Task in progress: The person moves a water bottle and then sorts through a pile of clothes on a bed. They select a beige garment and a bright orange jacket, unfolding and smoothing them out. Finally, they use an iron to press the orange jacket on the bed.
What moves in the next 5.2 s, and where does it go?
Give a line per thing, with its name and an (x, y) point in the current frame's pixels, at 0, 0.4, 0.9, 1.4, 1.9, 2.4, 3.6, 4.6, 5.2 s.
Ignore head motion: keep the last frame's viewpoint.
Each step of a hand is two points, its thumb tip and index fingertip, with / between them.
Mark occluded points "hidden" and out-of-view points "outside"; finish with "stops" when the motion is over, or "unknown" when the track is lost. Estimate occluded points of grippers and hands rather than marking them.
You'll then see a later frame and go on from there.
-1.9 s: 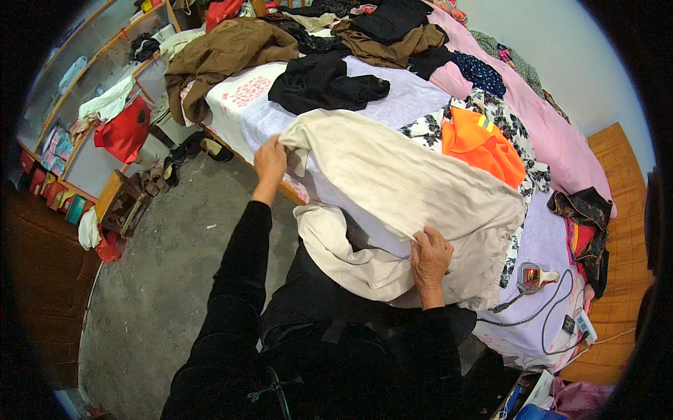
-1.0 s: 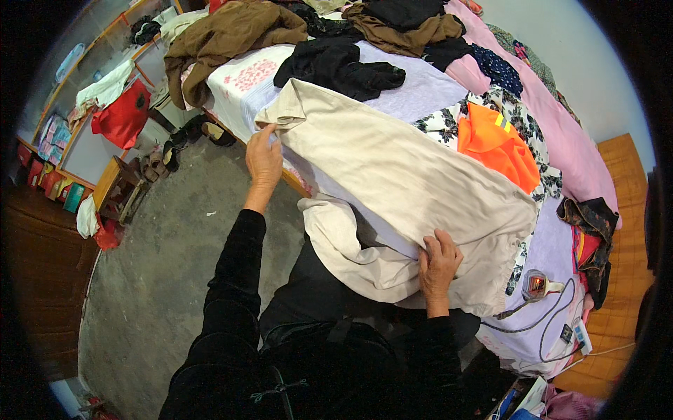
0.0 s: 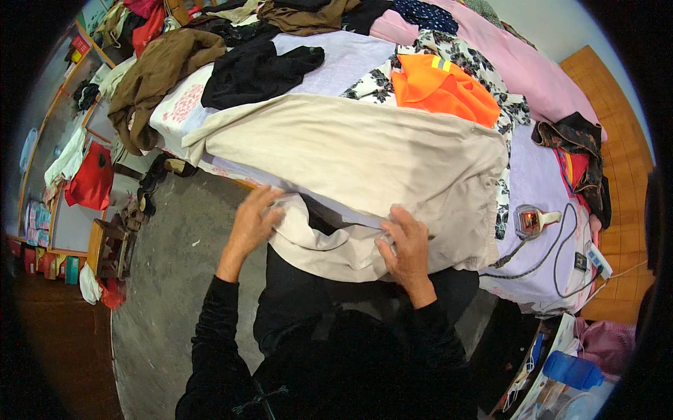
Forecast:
beige trousers: (373, 166) (383, 177) (377, 174) (373, 176) (398, 176) (396, 174) (353, 166) (342, 164) (350, 152)
left hand: (274, 208)/(276, 190) (262, 236)/(274, 215) (262, 237)/(268, 219) (252, 234)/(252, 233) (222, 242)/(220, 242) (220, 228)/(220, 233) (268, 160)/(266, 143) (245, 118)/(245, 110) (341, 196)/(342, 169)
right hand: (381, 243)/(385, 227) (448, 269)/(455, 259) (465, 245)/(487, 230) (478, 226)/(483, 224) (466, 223)/(474, 221) (483, 224)/(486, 227) (433, 173)/(442, 151) (442, 176)/(450, 155) (445, 175)/(452, 154)

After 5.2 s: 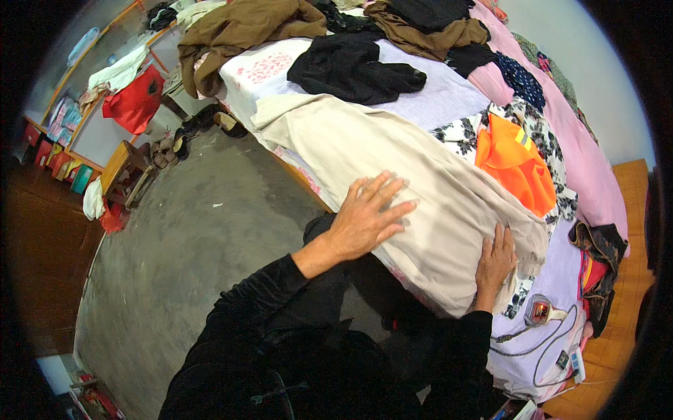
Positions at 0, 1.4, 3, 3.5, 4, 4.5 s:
beige trousers: (410, 184) (392, 179) (416, 199) (418, 203) stops
left hand: (397, 229)/(409, 204) (269, 114)/(265, 111) (383, 144)/(387, 134) (358, 208)/(359, 203) (388, 148)/(391, 137) (376, 161)/(379, 158)

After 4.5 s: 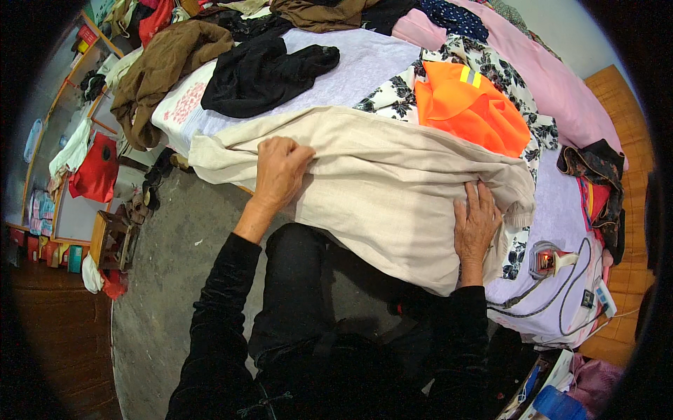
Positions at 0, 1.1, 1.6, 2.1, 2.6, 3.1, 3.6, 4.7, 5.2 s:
beige trousers: (370, 187) (374, 189) (367, 186) (376, 173) (392, 176) (392, 175) (389, 172) (367, 209) (353, 246)
left hand: (307, 159)/(309, 153) (325, 174)/(329, 157) (320, 145)/(323, 125) (320, 141)/(321, 122) (387, 198)/(395, 174) (386, 195)/(393, 172) (385, 201)/(394, 173) (276, 217)/(286, 200) (359, 395)/(393, 355)
right hand: (458, 203)/(470, 185) (454, 203)/(469, 185) (450, 200)/(465, 182) (500, 262)/(520, 254) (503, 267)/(502, 264) (500, 279)/(498, 275) (503, 280)/(503, 279) (485, 316)/(501, 287) (362, 334)/(373, 285)

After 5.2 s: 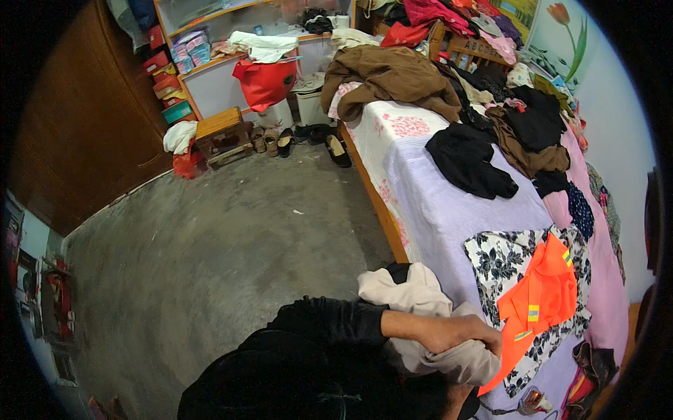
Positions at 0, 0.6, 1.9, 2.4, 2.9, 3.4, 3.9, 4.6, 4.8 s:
beige trousers: (426, 313) (444, 283) (232, 132) stops
orange reflective jacket: (538, 299) (538, 299) (538, 299) (536, 303) (537, 305) (541, 306) (539, 302) (529, 308) (510, 302)
left hand: (463, 380)/(492, 362) (423, 303)/(422, 248) (413, 244)/(416, 233) (462, 309)/(472, 297) (474, 310)/(483, 302) (504, 308)/(518, 299) (518, 311)/(529, 305) (538, 295)/(542, 291) (502, 200)/(506, 189)
right hand: (450, 357)/(476, 331) (462, 315)/(479, 296) (468, 347)/(475, 340) (485, 384)/(493, 380) (466, 401)/(472, 399) (465, 397)/(471, 396) (464, 395)/(471, 395) (483, 334)/(516, 324) (488, 349)/(513, 346)

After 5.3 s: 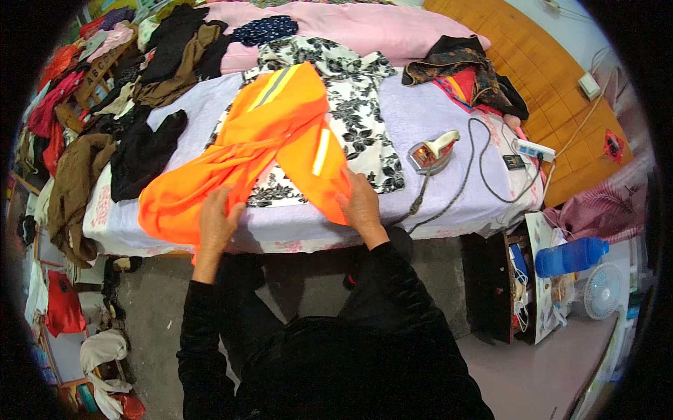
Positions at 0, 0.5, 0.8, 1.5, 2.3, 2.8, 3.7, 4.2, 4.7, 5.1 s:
orange reflective jacket: (268, 142) (262, 147) (257, 172) (244, 208) (239, 210) (274, 124) (283, 123) (295, 128) (287, 114) (304, 102)
left hand: (237, 204)/(230, 185) (225, 193)/(223, 181) (269, 233)/(269, 219) (132, 217)/(134, 217) (80, 142)/(84, 137) (267, 155)/(254, 128) (315, 178)/(309, 174) (302, 195)/(299, 174) (321, 211)/(324, 195) (221, 128)/(222, 125)
right hand: (339, 195)/(345, 172) (369, 178)/(373, 170) (266, 207)/(258, 177) (363, 109)/(353, 95) (304, 178)/(287, 161) (343, 152)/(351, 129) (282, 222)/(285, 200) (380, 176)/(367, 162) (369, 184)/(358, 174) (406, 43)/(397, 40)

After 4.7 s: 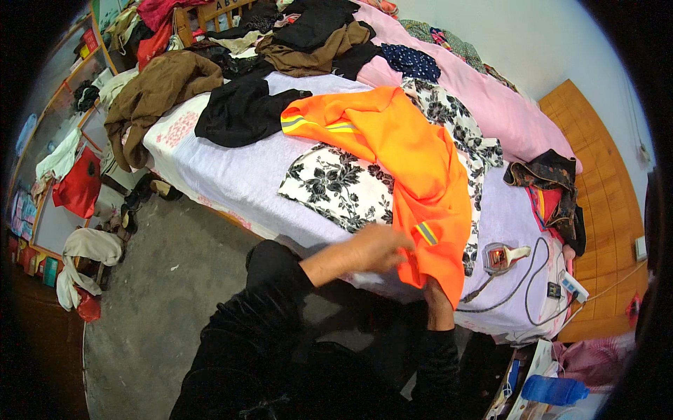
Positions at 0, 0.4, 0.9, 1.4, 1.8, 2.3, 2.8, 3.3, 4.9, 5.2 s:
orange reflective jacket: (415, 163) (424, 153) (395, 148) (402, 196) (401, 205) (388, 212) (397, 214) (418, 196) (405, 179) (400, 172)
left hand: (399, 264)/(407, 250) (337, 132)/(338, 129) (394, 206)/(396, 189) (341, 211)/(346, 190) (326, 192)/(327, 166) (289, 173)/(287, 162) (307, 169)/(301, 161) (336, 132)/(345, 132) (289, 126)/(291, 119) (287, 125)/(288, 119)
right hand: (449, 261)/(442, 246) (535, 155)/(527, 147) (398, 193)/(389, 182) (454, 232)/(448, 220) (462, 266)/(467, 250) (426, 291)/(426, 270) (451, 287)/(447, 267) (519, 225)/(515, 206) (496, 223)/(492, 218) (492, 219)/(489, 216)

